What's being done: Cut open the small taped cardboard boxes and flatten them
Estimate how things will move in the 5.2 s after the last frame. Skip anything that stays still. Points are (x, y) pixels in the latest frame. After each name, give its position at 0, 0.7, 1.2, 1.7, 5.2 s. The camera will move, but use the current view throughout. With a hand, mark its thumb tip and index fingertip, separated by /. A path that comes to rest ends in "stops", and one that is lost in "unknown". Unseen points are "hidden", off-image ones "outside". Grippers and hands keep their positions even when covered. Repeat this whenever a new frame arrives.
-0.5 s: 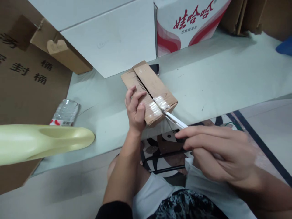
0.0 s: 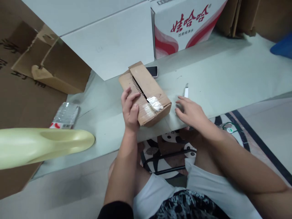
white utility knife: (186, 94) (180, 99) stops
small brown cardboard box: (146, 94) (139, 88) (149, 90) (150, 89) (283, 18)
left hand: (137, 104)/(139, 96) (112, 103)/(120, 92) (130, 106)/(126, 102) (131, 106)/(132, 99) (108, 108)/(111, 106)
right hand: (176, 108)/(174, 104) (165, 109)/(171, 91) (166, 110)/(175, 86) (170, 106)/(181, 85) (278, 79)/(276, 89)

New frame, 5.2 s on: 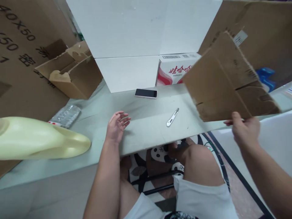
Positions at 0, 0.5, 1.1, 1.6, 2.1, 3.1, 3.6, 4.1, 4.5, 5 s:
white utility knife: (172, 118) (172, 118) (172, 118) (172, 118) (172, 118) (172, 118) (172, 118) (172, 118) (173, 118) (182, 109)
small brown cardboard box: (226, 82) (213, 66) (205, 74) stops
small brown cardboard box: (73, 74) (73, 74) (73, 74) (75, 79) (81, 81) (141, 125) (130, 124) (150, 116) (153, 115) (155, 113)
left hand: (121, 114)/(121, 114) (126, 111)/(129, 113) (112, 115)/(117, 116) (96, 117)/(106, 120) (82, 121)/(91, 124) (121, 111)/(121, 105) unknown
right hand: (229, 111)/(229, 116) (217, 77)/(221, 75) (157, 92)/(154, 90) (64, 94)/(59, 88) (79, 89)/(76, 90) (159, 131)/(151, 127) (166, 129)/(155, 124) (171, 123)/(162, 118) (174, 112)/(172, 110) (180, 115)/(178, 107)

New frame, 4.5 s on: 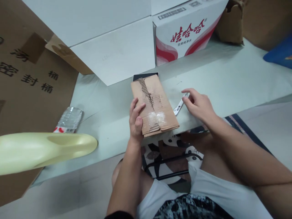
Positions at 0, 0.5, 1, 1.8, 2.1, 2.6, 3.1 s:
white utility knife: (181, 105) (191, 93) (215, 126) (196, 136) (240, 136) (177, 111) hidden
small brown cardboard box: (154, 105) (140, 109) (145, 106) (150, 104) (152, 105) (149, 100) (150, 100)
left hand: (139, 117)/(146, 106) (141, 118)/(145, 105) (145, 116)/(148, 103) (147, 116)/(150, 103) (150, 117)/(148, 101) (128, 116)/(120, 107) (130, 117)/(129, 112)
right hand: (180, 99)/(178, 95) (187, 104)/(184, 92) (197, 122)/(197, 119) (173, 122)/(168, 125) (203, 122)/(195, 122) (185, 112)/(174, 100) (168, 122)/(165, 98)

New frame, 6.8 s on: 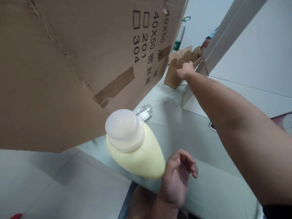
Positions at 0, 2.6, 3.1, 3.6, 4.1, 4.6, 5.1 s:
small brown cardboard box: (178, 70) outside outside outside outside outside outside
right hand: (176, 70)/(178, 72) outside outside outside outside outside outside

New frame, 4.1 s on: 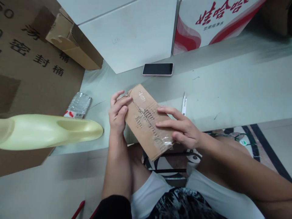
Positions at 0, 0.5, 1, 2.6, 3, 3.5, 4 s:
white utility knife: (184, 105) (184, 105) (184, 105) (225, 95) (258, 118) (243, 133) (219, 133)
small brown cardboard box: (148, 120) (137, 106) (157, 98) (173, 94) (175, 95) (172, 95) (171, 94)
right hand: (172, 138)/(155, 126) (174, 127)/(157, 117) (190, 118)/(179, 109) (218, 106)/(217, 94) (228, 107)/(218, 93) (204, 115)/(202, 114) (192, 113)/(190, 116)

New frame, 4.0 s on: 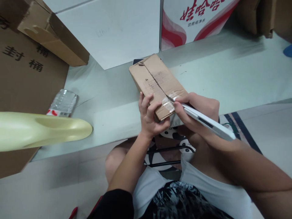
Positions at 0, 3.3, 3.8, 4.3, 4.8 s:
white utility knife: (201, 118) hidden hidden (173, 102) (173, 102)
small brown cardboard box: (158, 86) hidden hidden hidden outside
left hand: (171, 119)/(161, 105) (101, 107)/(112, 104) (73, 109)/(83, 95) (71, 107)/(82, 101) (68, 101)/(85, 103)
right hand: (176, 102)/(175, 106) (184, 89)/(184, 85) (176, 100)/(176, 103) outside (236, 40)/(243, 37)

